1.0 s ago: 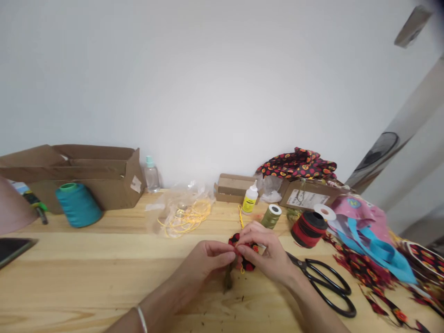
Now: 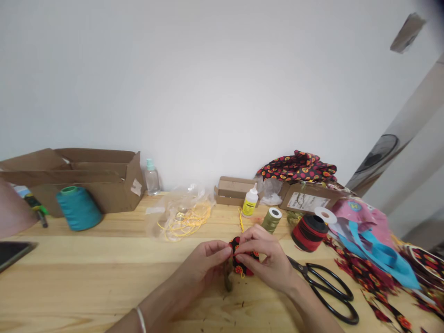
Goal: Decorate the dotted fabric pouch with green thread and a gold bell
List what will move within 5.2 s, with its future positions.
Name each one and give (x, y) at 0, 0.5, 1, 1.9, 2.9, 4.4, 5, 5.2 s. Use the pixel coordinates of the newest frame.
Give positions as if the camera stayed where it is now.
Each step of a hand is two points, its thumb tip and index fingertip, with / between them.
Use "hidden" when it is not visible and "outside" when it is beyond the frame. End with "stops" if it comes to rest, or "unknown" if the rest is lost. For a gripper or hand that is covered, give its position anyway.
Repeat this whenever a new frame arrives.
olive green thread bundle: (228, 275) (222, 274) (224, 276) (216, 280) (215, 272) (214, 271) (219, 270) (219, 275)
left hand: (232, 250)/(235, 257) (232, 249)/(232, 255) (231, 247)/(233, 254) (233, 258)/(235, 259) (230, 245)/(233, 244) (232, 246)/(232, 251) stops
right hand: (239, 254)/(234, 257) (240, 254)/(235, 257) (238, 257)/(233, 259) (235, 262)/(232, 265) (238, 244)/(233, 246) (232, 244)/(232, 252) (232, 242)/(234, 251) (235, 245)/(230, 243)

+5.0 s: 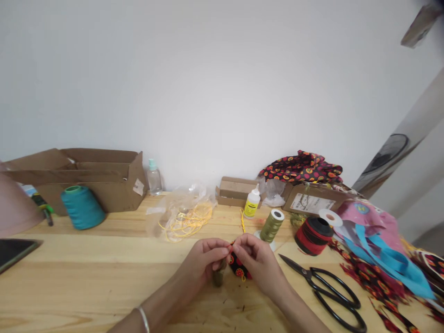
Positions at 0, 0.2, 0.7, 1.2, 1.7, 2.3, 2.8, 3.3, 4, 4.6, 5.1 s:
olive green thread bundle: (219, 273) (219, 279) (218, 278) (215, 279) (212, 268) (212, 268) (215, 276) (219, 279) (234, 281) (287, 273) (282, 262)
thin red thread: hidden hidden hidden hidden (229, 252) (225, 263) (234, 259) (237, 252) (290, 245) (300, 239) (296, 238)
left hand: (231, 252)/(233, 253) (230, 252)/(234, 255) (234, 252)/(235, 252) (234, 248)/(239, 249) (218, 232)/(221, 242) (216, 230)/(215, 243) (219, 232)/(219, 244) (236, 257)/(238, 255) (242, 248)/(240, 247) (283, 276)/(287, 270) (277, 252)/(271, 245)
right hand: (232, 244)/(235, 253) (235, 247)/(231, 245) (237, 247)/(232, 251) (233, 253)/(228, 262) (241, 250)/(239, 263) (238, 277)/(237, 290) (242, 260)/(236, 266) (249, 246)/(242, 245) (238, 268)/(234, 276) (291, 284)/(289, 289) (309, 270)/(284, 263)

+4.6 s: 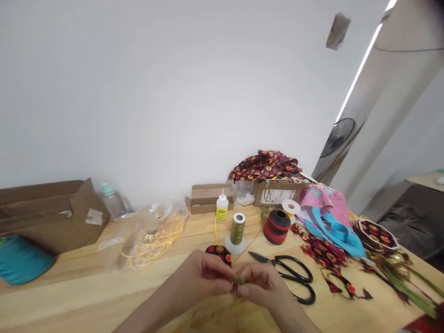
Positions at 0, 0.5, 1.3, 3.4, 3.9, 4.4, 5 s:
olive green thread bundle: (238, 281) (234, 272) (226, 250) hidden (219, 277) (222, 307) (212, 300)
large black scissors: (287, 273) (287, 273) (278, 275) hidden hidden (307, 289) (307, 289)
thin red thread: (251, 244) (248, 245) (252, 235) hidden hidden (251, 242) (213, 283)
left hand: (234, 285)/(238, 278) (225, 266)/(226, 257) (223, 247)/(221, 243) unknown
right hand: (240, 291)/(240, 295) (257, 272)/(239, 270) (310, 296)/(283, 265) unknown

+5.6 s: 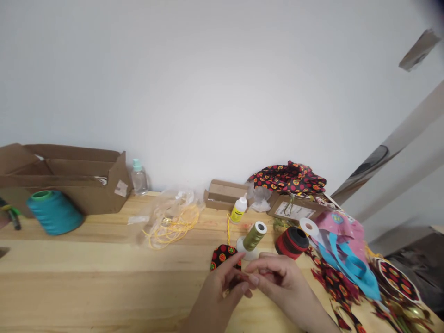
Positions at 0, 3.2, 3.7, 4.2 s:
thin red thread: (244, 274) hidden hidden (286, 267)

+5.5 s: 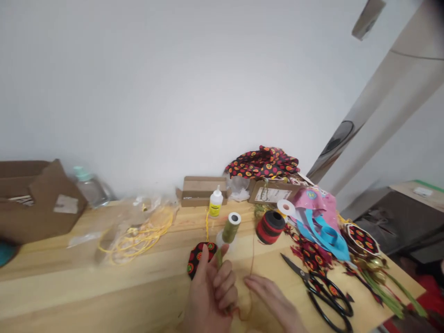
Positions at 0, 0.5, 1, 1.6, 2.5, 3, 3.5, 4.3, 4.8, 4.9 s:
olive green thread bundle: (220, 261) (183, 301) (175, 310) (162, 323) (160, 316) (167, 332) (174, 312) (169, 310) (173, 304) (172, 304)
thin red thread: (252, 273) (236, 262) (233, 250) (239, 242) (240, 248) (239, 254) (242, 256) (241, 258) (238, 260) (236, 259)
left hand: (209, 249)/(227, 249) (171, 260)/(177, 254) (201, 290)/(213, 306) (187, 270)/(195, 286) (186, 272)/(182, 300) (187, 291)/(190, 308) (184, 276)/(195, 279) (188, 279)/(185, 303) (180, 268)/(185, 266) (179, 268)/(185, 265)
right hand: (252, 328)/(248, 287) (204, 305)/(206, 321) (202, 287)/(201, 309) (196, 264)/(195, 278) (186, 278)/(184, 282) (189, 290)/(185, 293) (199, 261)/(193, 258) (190, 269)/(184, 266) (183, 288)/(179, 285) (182, 289)/(174, 288)

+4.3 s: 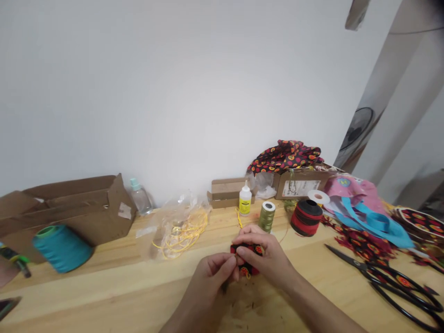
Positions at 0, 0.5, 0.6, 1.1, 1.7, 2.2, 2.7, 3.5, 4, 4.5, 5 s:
olive green thread bundle: (225, 285) (226, 283) (226, 283) (228, 286) (217, 299) (218, 300) (219, 301) (217, 305) (216, 304) (216, 306) hidden
thin red thread: (284, 235) (281, 238) (279, 238) (279, 240) (280, 236) (281, 234) (278, 236) (278, 235) (278, 235) (281, 232) (274, 238)
left hand: (237, 257)/(238, 280) (226, 252)/(231, 249) (225, 252)/(230, 248) (230, 253)/(234, 252) (233, 253)/(235, 268) (233, 253)/(234, 266) (229, 251)/(229, 265) (235, 256)/(227, 278) (237, 258)/(240, 272) (239, 259)/(241, 278) (232, 252)/(233, 271)
right hand: (237, 248)/(231, 246) (234, 266)/(230, 263) (233, 268)/(226, 266) (235, 265)/(231, 268) (243, 240)/(246, 245) (244, 243)/(247, 247) (234, 262)/(230, 269) (234, 256)/(228, 257) (243, 241)/(241, 249) (243, 242)/(247, 243) (236, 272)/(227, 273)

